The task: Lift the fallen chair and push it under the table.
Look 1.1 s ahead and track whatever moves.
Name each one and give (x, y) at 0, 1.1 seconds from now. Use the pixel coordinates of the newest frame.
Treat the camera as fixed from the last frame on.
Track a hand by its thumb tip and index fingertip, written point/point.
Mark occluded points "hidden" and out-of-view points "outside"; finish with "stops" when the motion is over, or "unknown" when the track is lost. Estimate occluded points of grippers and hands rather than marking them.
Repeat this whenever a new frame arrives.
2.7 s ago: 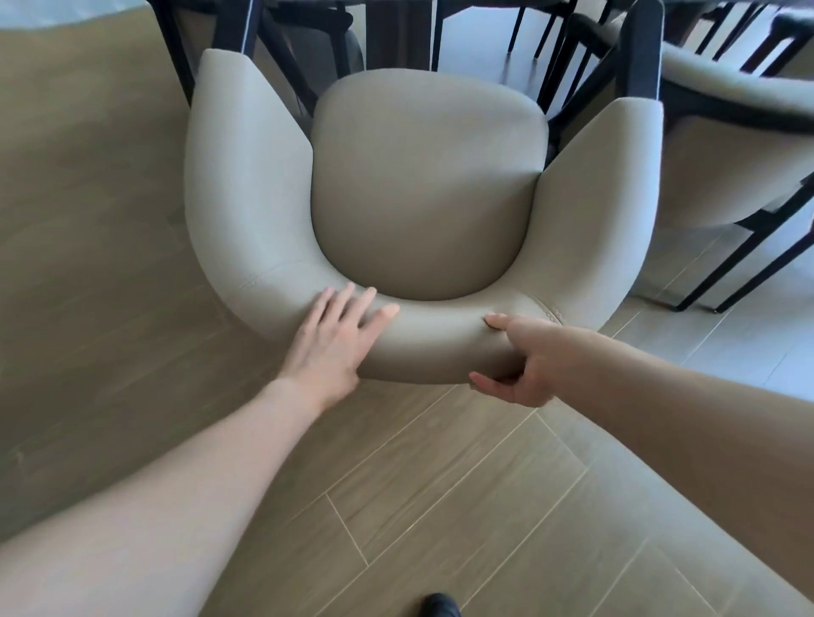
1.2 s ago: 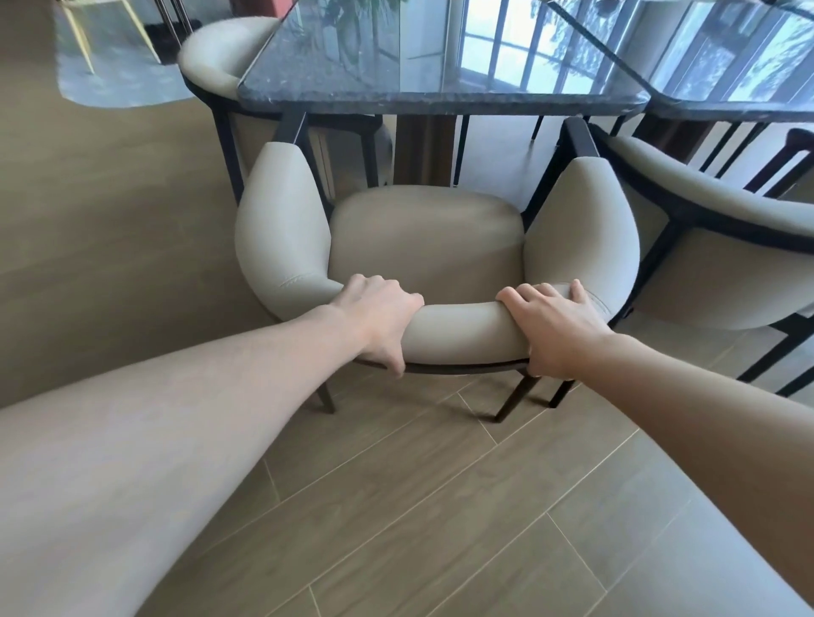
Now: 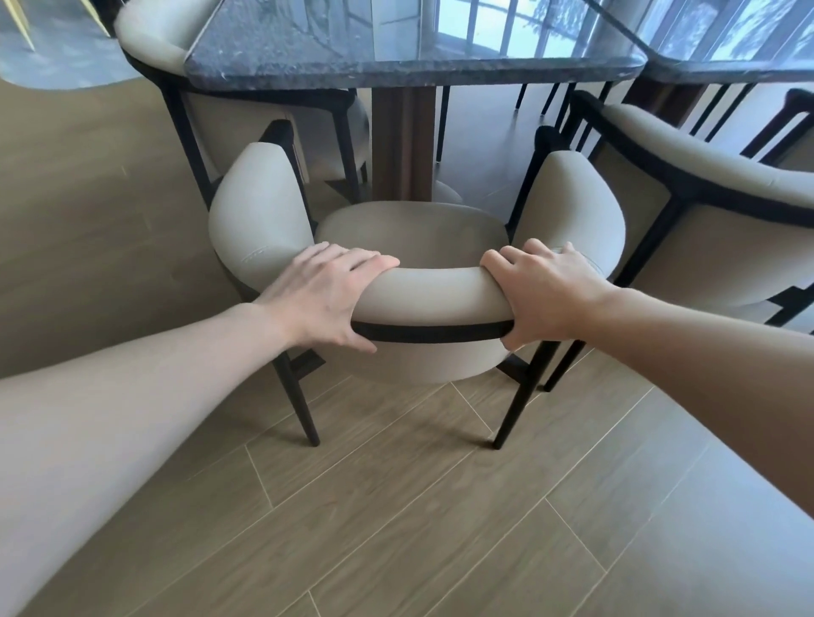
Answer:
beige padded armchair with black legs: (420, 280) (428, 229)
left hand: (375, 351)/(388, 260) (411, 286)/(420, 215)
right hand: (507, 347)/(498, 282) (525, 282)/(507, 219)

